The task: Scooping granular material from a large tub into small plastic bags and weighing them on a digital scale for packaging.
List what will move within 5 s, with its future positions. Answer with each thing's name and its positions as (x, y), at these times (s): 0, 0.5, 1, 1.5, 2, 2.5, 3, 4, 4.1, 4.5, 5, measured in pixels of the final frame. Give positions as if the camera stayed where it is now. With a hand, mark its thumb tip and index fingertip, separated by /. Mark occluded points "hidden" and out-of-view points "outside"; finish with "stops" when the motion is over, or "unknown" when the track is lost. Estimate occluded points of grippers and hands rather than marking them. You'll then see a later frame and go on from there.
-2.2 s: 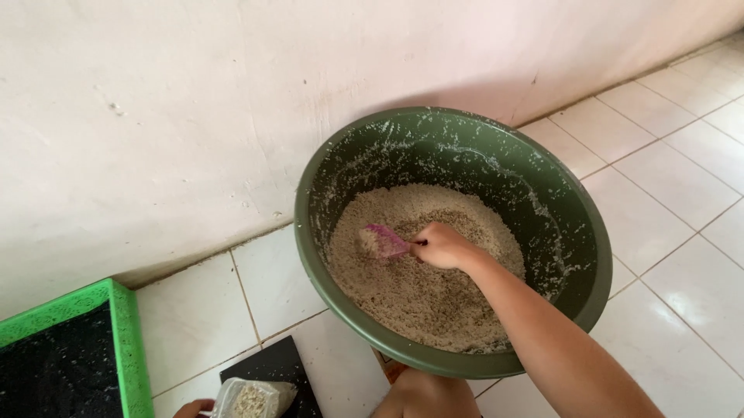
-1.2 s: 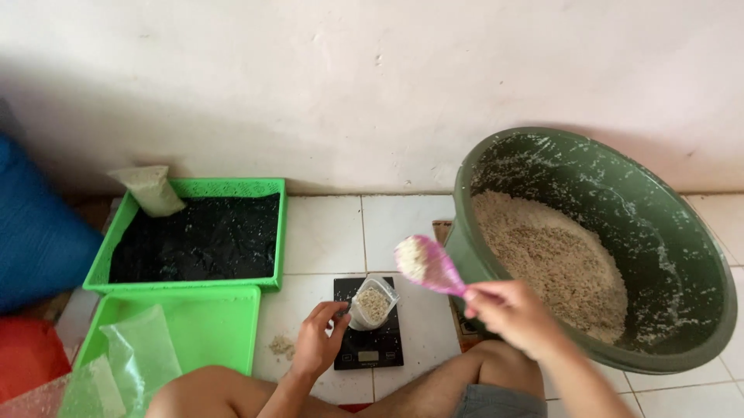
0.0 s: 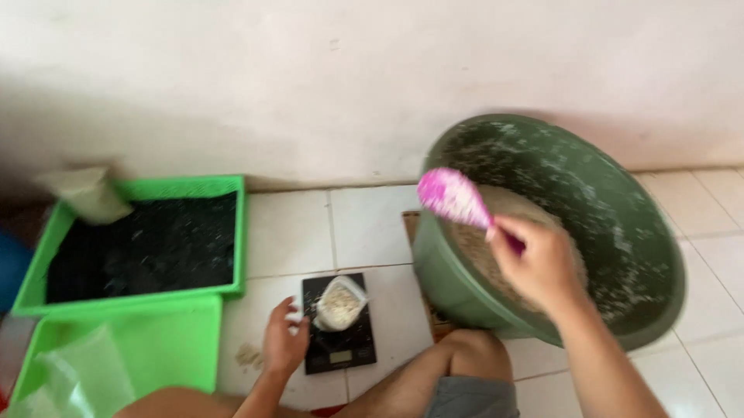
pink plastic scoop: (465, 206) (501, 215) (489, 241) (500, 227) (503, 224) (515, 206) (422, 244) (373, 279) (401, 250) (504, 205) (496, 243)
left hand: (304, 322)/(293, 299) (297, 325)/(283, 310) (298, 321)/(278, 302) (297, 323)/(278, 304) (298, 323)/(286, 305) (305, 322)/(301, 313) (314, 318)/(315, 311) (316, 318)/(315, 313) (315, 318)/(314, 314) (311, 327)/(308, 324) (310, 330)/(304, 326)
right hand: (491, 236)/(486, 222) (520, 224)/(506, 224) (507, 246)/(499, 249) (519, 238)/(511, 243) (522, 238)/(514, 239) (537, 228)/(529, 226) (458, 269)/(445, 260) (408, 298)/(396, 282) (434, 274)/(422, 262) (526, 224)/(520, 227) (515, 249)/(510, 253)

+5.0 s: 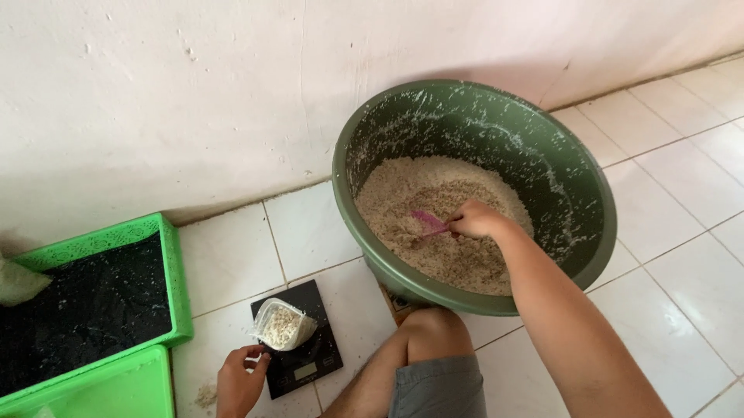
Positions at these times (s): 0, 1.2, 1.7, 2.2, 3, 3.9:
pink plastic scoop: (434, 224) (412, 196) (321, 290) (288, 311) (437, 226) (417, 244)
left hand: (266, 358)/(261, 355) (266, 350)/(262, 340) (261, 345)/(260, 337) (255, 344)/(255, 339) (256, 343)/(254, 334) (247, 342)/(247, 333)
right hand: (451, 226)/(450, 231) (449, 219)/(442, 206) (354, 311)/(345, 293) (324, 331)/(310, 311) (466, 243)/(466, 229) (307, 312)/(311, 290)

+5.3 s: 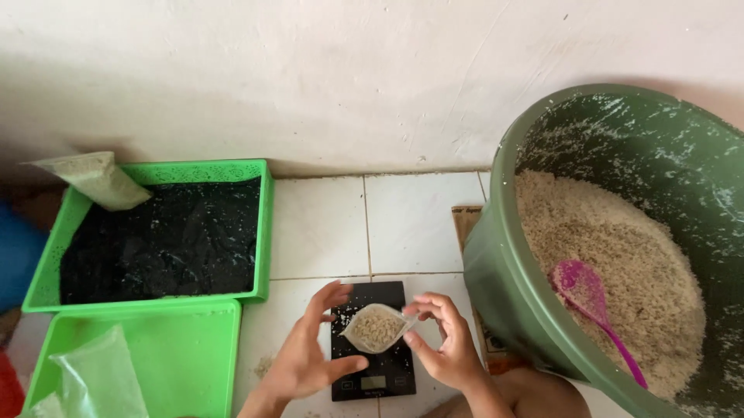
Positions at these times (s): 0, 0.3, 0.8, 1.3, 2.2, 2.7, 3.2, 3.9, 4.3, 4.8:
left hand: (364, 369)/(342, 286) (382, 359)/(360, 282) (380, 339)/(360, 277) (360, 337)/(353, 286) (345, 337)/(347, 312) (341, 336)/(346, 305) (340, 345)/(349, 316) (395, 347)/(372, 283) (392, 339)/(378, 286) (389, 348)/(380, 283)
right hand: (408, 337)/(415, 300) (399, 341)/(413, 287) (413, 325)/(425, 287) (417, 319)/(431, 291) (412, 327)/(424, 310) (409, 330)/(422, 315) (410, 333)/(422, 316) (400, 342)/(415, 282) (403, 332)/(417, 280) (408, 330)/(419, 282)

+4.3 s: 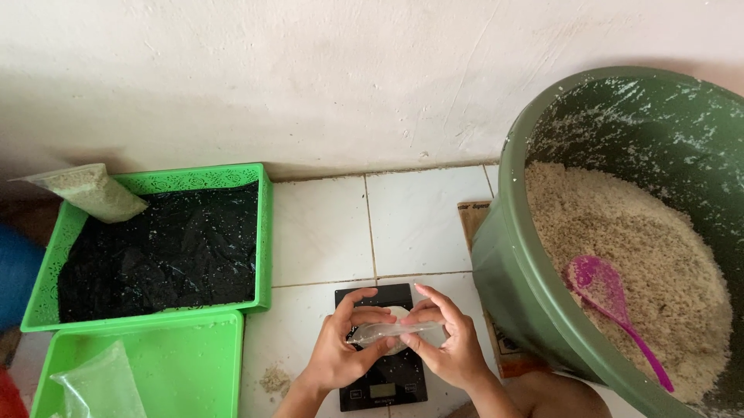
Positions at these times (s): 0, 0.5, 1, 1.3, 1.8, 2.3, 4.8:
small clear plastic bag of grains: (389, 332) (386, 332) (385, 324) (386, 325) (379, 338) (377, 341) (383, 324)
left hand: (393, 347)/(377, 291) (390, 357)/(378, 289) (369, 340)/(352, 288) (353, 334)/(342, 296) (347, 346)/(346, 313) (340, 342)/(337, 323) unknown
right hand: (404, 339)/(417, 284) (409, 336)/(419, 286) (421, 321)/(431, 291) (433, 326)/(440, 289) (406, 337)/(418, 326) (404, 340)/(415, 329) (648, 294)/(685, 325)

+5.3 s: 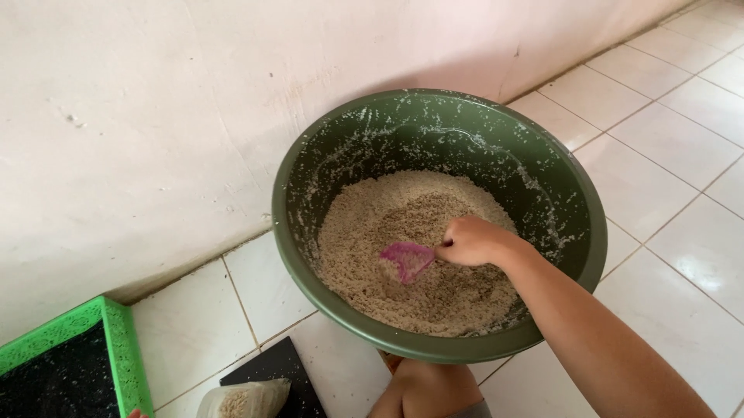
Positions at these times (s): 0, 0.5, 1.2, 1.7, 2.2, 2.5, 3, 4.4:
pink plastic scoop: (414, 259) (420, 250) (348, 283) (251, 375) (313, 294) (409, 253) (380, 283) (380, 283)
small clear plastic bag of grains: (244, 402) (244, 402) outside outside outside outside outside outside
right hand: (437, 249)/(465, 263) (451, 247)/(462, 264) (376, 306)/(390, 305) (268, 386)/(269, 379) (350, 325)/(340, 323) (438, 270)/(441, 231) outside/(223, 405) (259, 394)/(253, 393)

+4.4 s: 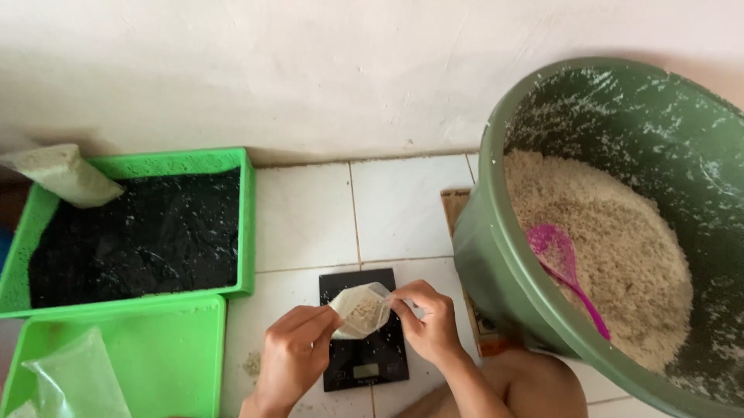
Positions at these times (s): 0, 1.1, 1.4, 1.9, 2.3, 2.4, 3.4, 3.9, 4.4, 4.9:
left hand: (334, 325)/(338, 317) (362, 331)/(328, 264) (365, 327)/(328, 260) (344, 328)/(332, 262) (351, 323)/(333, 269) (339, 323)/(331, 276) (324, 312)/(315, 278) (323, 317)/(321, 289) (336, 322)/(337, 302) (342, 323)/(338, 285)
right hand: (392, 304)/(390, 300) (376, 320)/(371, 305) (378, 318)/(375, 305) (381, 316)/(377, 306) (380, 306)/(382, 306) (382, 305)/(385, 304) (392, 308)/(398, 307) (394, 307)/(398, 305) (396, 310)/(397, 312) (392, 305)/(391, 303)

